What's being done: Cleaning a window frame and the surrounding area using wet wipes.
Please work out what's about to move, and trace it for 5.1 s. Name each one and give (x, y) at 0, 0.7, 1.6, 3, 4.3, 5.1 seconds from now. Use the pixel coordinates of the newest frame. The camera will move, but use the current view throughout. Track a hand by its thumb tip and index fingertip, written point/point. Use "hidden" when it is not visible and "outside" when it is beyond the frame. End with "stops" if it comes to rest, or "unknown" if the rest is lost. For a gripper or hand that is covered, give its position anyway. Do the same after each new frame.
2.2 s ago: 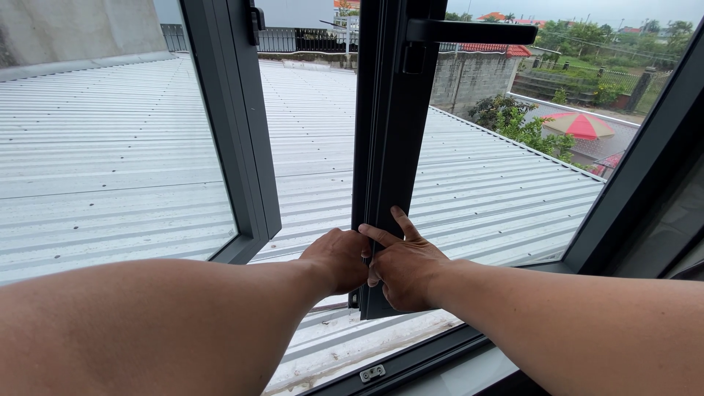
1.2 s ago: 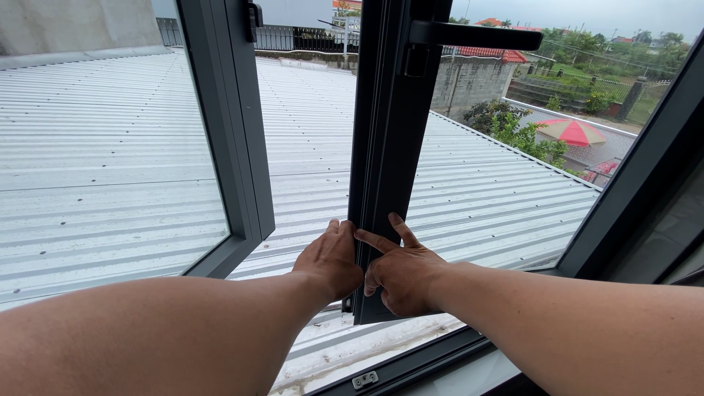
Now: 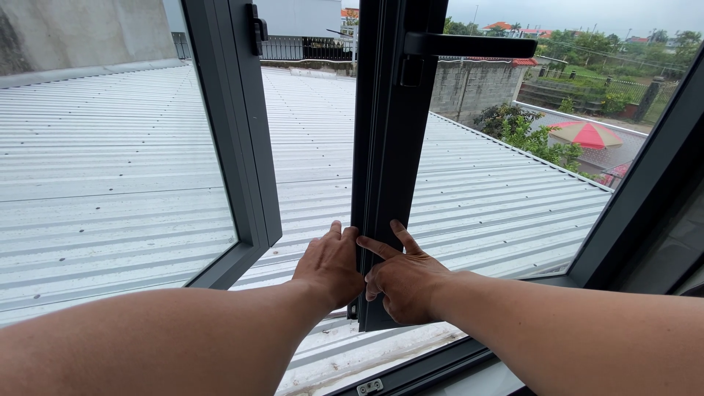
left hand: (364, 280)/(354, 230) (194, 263)/(194, 202) (63, 174)/(42, 89) (369, 226)/(375, 204) (307, 212)/(316, 162) (49, 332)/(34, 258)
right hand: (391, 298)/(374, 307) (269, 262)/(253, 210) (159, 159)/(132, 91) (377, 220)/(354, 173) (361, 233)/(336, 185) (152, 305)/(125, 246)

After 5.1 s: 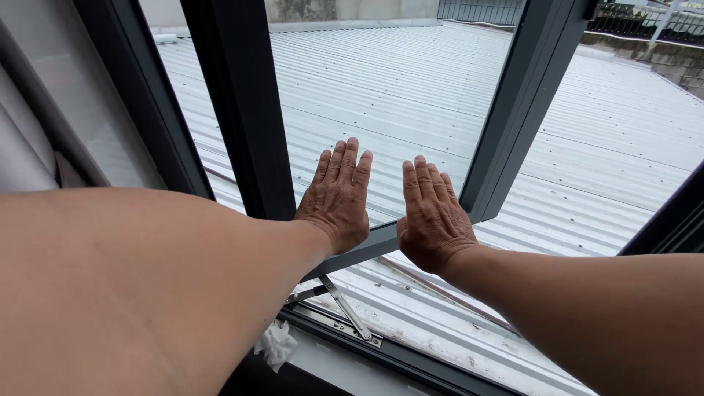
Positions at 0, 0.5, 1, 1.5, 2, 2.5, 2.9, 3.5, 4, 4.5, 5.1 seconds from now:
left hand: (356, 199)/(365, 150) (297, 228)/(298, 173) (528, 269)/(567, 244) outside unknown
right hand: (408, 214)/(410, 164) (320, 234)/(309, 179) (560, 295)/(558, 251) outside unknown

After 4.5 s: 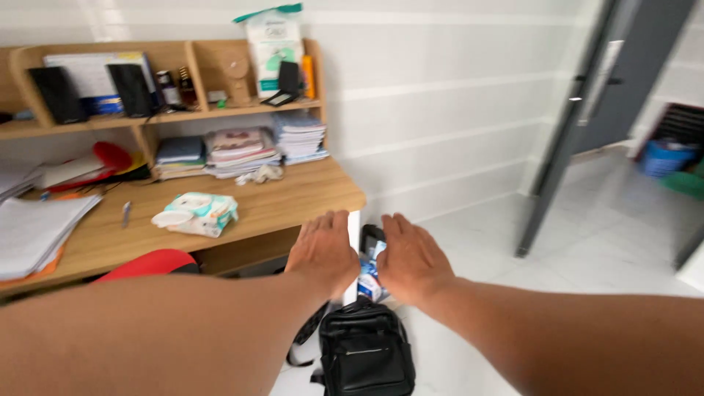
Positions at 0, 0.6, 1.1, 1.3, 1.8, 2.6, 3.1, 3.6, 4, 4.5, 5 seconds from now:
teal and white wet wipes pack: (200, 213) (200, 213) (200, 213) (200, 213) (286, 268) (313, 218) (325, 221) (328, 227) stops
left hand: (347, 243)/(344, 215) (288, 194)/(295, 194) (226, 218)/(200, 222) (234, 214)/(229, 221) (271, 229)/(268, 231) (290, 186)/(293, 189) (300, 181)/(301, 183) (317, 192)/(304, 182) (310, 191)/(300, 191) (303, 187)/(297, 184) (308, 186)/(297, 192)
right hand: (385, 251)/(392, 216) (344, 205)/(347, 209) (290, 197)/(293, 205) (278, 206)/(283, 208) (294, 235)/(295, 228) (319, 184)/(323, 184) (316, 188)/(322, 187) (319, 193)/(320, 192) (312, 188)/(319, 189) (308, 171)/(312, 182) (305, 179)/(308, 183)

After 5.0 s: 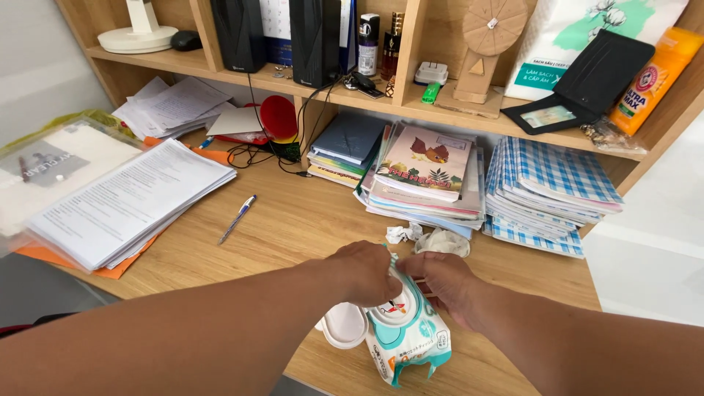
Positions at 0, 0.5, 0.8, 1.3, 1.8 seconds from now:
teal and white wet wipes pack: (404, 321) (409, 318) (401, 318) (384, 347) outside
left hand: (395, 287)/(375, 281) (400, 305)/(376, 271) (393, 301)/(376, 276) (354, 306)/(354, 308) outside
right hand: (398, 266)/(400, 269) (395, 276)/(400, 274) (392, 280)/(391, 300) (379, 309)/(361, 328) outside

